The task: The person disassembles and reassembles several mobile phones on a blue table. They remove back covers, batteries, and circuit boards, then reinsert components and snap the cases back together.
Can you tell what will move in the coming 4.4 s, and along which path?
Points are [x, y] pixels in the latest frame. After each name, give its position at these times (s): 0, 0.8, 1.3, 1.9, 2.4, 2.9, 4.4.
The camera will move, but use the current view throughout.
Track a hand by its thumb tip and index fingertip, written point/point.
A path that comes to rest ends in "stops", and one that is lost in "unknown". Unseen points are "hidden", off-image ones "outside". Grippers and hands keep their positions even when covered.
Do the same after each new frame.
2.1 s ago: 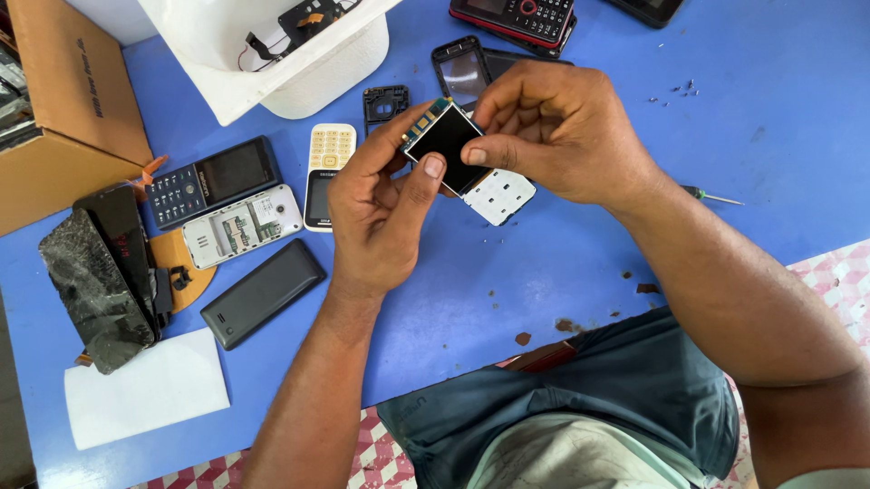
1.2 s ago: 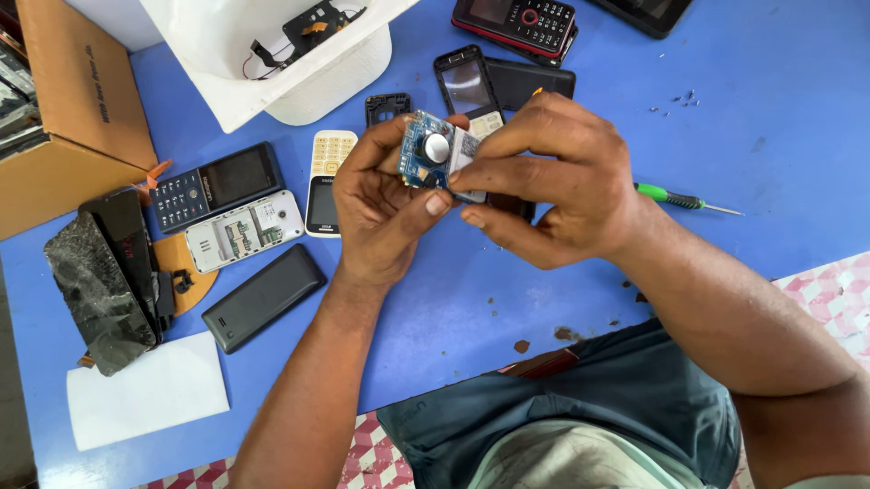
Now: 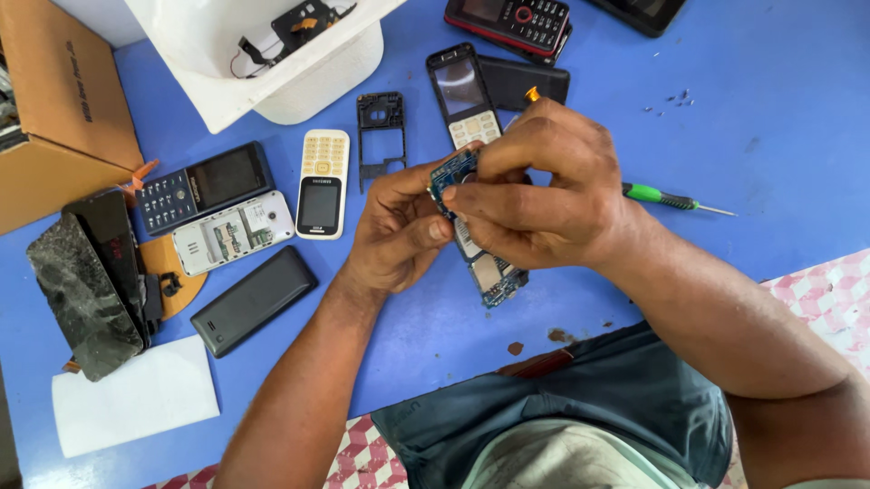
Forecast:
blue phone circuit board with screen: [477, 234] [462, 192] [460, 195] [413, 155] [397, 147] [381, 137] [387, 184]
black phone front housing with keypad: [465, 101] [465, 101] [465, 101] [465, 101] [461, 112] [469, 123] [446, 108]
left hand: [447, 228]/[471, 164] [424, 170]/[458, 137] [423, 161]/[460, 147] [370, 130]/[412, 111] [348, 129]/[381, 97] [363, 140]/[365, 91] [323, 130]/[386, 109]
right hand: [461, 199]/[454, 198] [456, 165]/[449, 126] [454, 173]/[446, 130] [468, 146]/[459, 78] [487, 170]/[477, 161] [518, 182]/[519, 157] [462, 155]/[451, 102]

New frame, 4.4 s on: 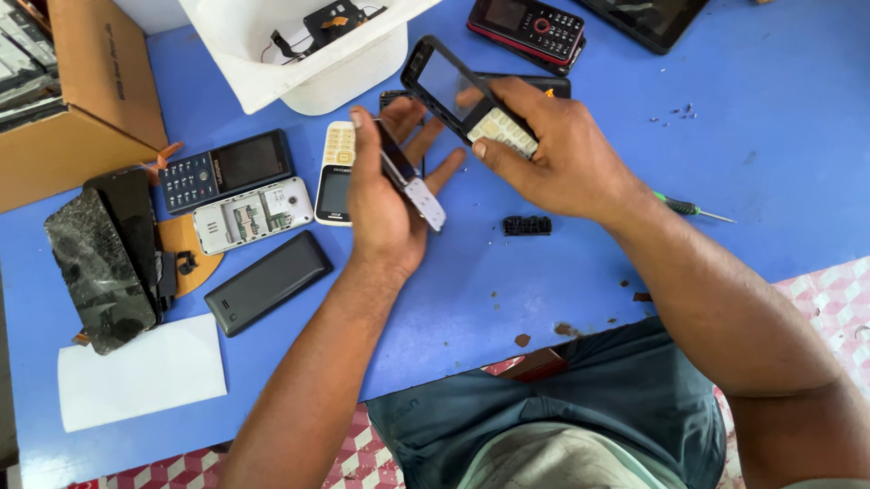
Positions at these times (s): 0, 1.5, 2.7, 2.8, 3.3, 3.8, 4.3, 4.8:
blue phone circuit board with screen: [406, 174] [454, 114] [489, 122] [488, 131] [480, 126] [463, 106] hidden hidden
black phone front housing with keypad: [469, 102] [454, 111] [486, 123] [485, 133] [480, 129] [464, 106] [475, 123] [467, 130]
left hand: [350, 116]/[408, 101] [422, 125]/[387, 73] [471, 158]/[430, 79] [472, 167]/[420, 73] [465, 161]/[413, 72] [420, 134]/[377, 60] [444, 140]/[424, 110] [447, 142]/[436, 116]
right hand: [482, 148]/[475, 96] [472, 168]/[471, 73] [503, 108]/[502, 82] [502, 114]/[499, 91] [494, 177]/[485, 112] [491, 159]/[486, 101] [512, 115]/[512, 89] [533, 85]/[519, 75]

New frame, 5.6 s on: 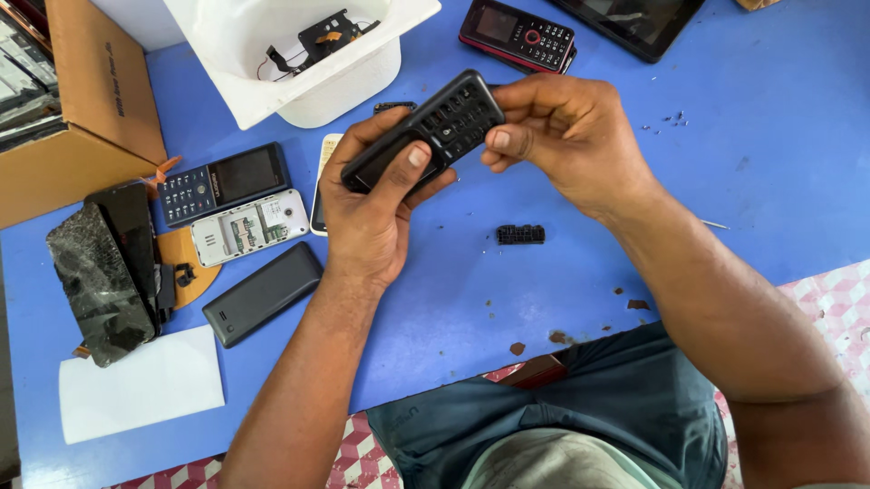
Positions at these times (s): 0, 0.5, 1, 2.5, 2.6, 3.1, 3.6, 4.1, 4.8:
black phone front housing with keypad: [424, 134] [388, 159] [391, 159] [396, 102] [401, 103] [410, 91] [403, 90] [391, 133] [391, 141]
left hand: [422, 152]/[411, 121] [319, 136]/[382, 88] [319, 160]/[399, 114] [397, 127]/[369, 91] [402, 130]/[370, 89] [436, 154]/[361, 78] [450, 162]/[403, 102] [337, 137]/[344, 68] [323, 133]/[330, 68]
right hand: [499, 140]/[488, 103] [464, 189]/[442, 169] [444, 236]/[437, 201] [467, 145]/[455, 118] [468, 142]/[455, 119] [470, 144]/[458, 110] [468, 142]/[461, 123] [476, 157]/[457, 121] [457, 190]/[446, 148]

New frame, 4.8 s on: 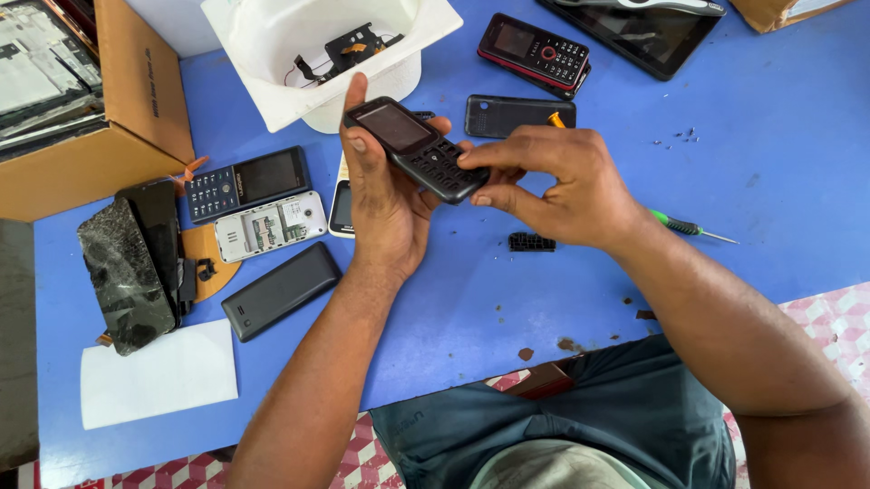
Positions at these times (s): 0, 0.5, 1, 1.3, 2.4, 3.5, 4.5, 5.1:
blue phone circuit board with screen: hidden hidden [485, 207] hidden hidden hidden [425, 137] [426, 124]
black phone front housing with keypad: [417, 149] [453, 156] [485, 183] [479, 178] [477, 157] [485, 83] [425, 137] [426, 124]
left hand: [355, 139]/[362, 79] [425, 154]/[427, 133] [487, 190]/[477, 147] [477, 190]/[470, 158] [475, 176]/[464, 133] [455, 177]/[458, 134] [441, 156]/[423, 107] [431, 141]/[403, 92]
right hand: [479, 199]/[471, 158] [498, 166]/[515, 148] [498, 181]/[501, 147] [498, 183]/[501, 154] [494, 167]/[503, 127] [502, 167]/[513, 153] [567, 88]/[562, 79] [541, 121]/[543, 115]

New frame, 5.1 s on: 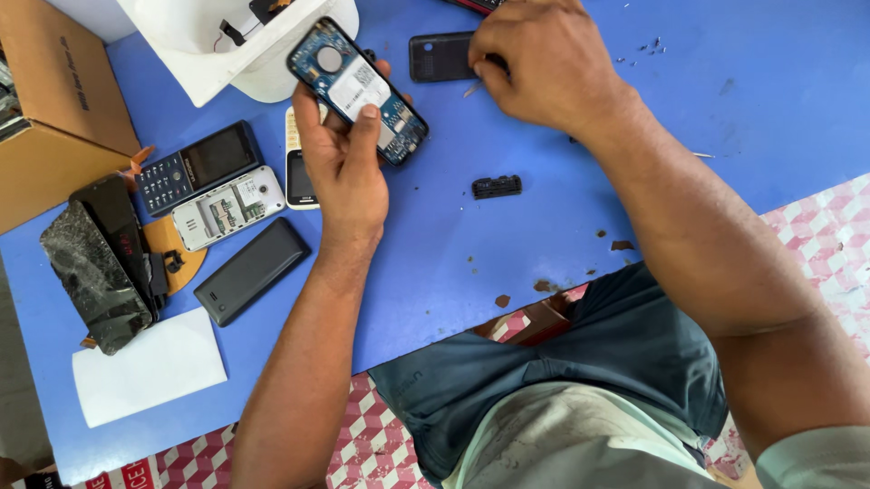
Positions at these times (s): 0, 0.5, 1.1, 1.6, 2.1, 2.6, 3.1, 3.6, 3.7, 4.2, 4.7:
blue phone circuit board with screen: [357, 91] [258, 94] [254, 113] [313, 124] [367, 126] [372, 108] [381, 112] [385, 114] [385, 115] [422, 143] [407, 150]
black phone front housing with keypad: [357, 91] [258, 94] [254, 113] [313, 124] [362, 127] [364, 107] [373, 112] [377, 112] [377, 113] [418, 142] [394, 133]
black plastic phone midframe: [347, 95] [347, 95] [386, 120] [424, 32] [364, 117] [367, 99] [375, 105] [378, 105] [378, 106] [419, 137] [400, 138]
left hand: [367, 109]/[325, 58] [264, 107]/[205, 78] [264, 116]/[207, 87] [326, 107]/[251, 53] [359, 120]/[290, 49] [363, 144]/[274, 51] [344, 146]/[301, 55] [351, 142]/[309, 52] [351, 130]/[312, 53] [386, 137]/[371, 65] [393, 143]/[382, 94]

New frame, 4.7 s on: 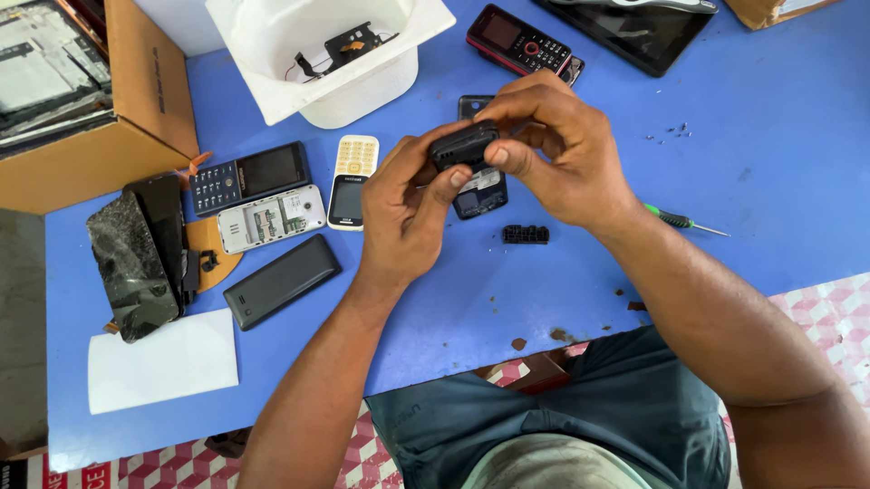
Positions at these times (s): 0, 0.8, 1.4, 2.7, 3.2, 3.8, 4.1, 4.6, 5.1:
blue phone circuit board with screen: [478, 179] [486, 167] [492, 157] hidden hidden [392, 160] [418, 157] [426, 166] [426, 163]
black phone front housing with keypad: [469, 163] [480, 165] [479, 152] [479, 171] [476, 153] [390, 160] [417, 158] stops
black plastic phone midframe: [472, 168] [480, 174] [483, 158] [481, 174] [478, 158] [388, 153] [415, 152] stops
small black plastic antenna cover: [525, 234] [525, 234] [525, 234] [525, 234] [525, 234] [518, 225] [486, 183] [456, 220] [455, 208]
left hand: [467, 171]/[463, 127] [485, 181]/[471, 144] [479, 170]/[472, 144] [479, 186]/[470, 160] [463, 175]/[460, 139] [330, 131]/[403, 96] [413, 147]/[420, 119] stops
right hand: [493, 157]/[490, 122] [502, 167]/[509, 137] [518, 128]/[510, 118] [495, 181]/[495, 149] [490, 150]/[493, 118] [525, 235]/[518, 215] [504, 191]/[484, 167] [471, 211]/[459, 191] [474, 212]/[461, 188]

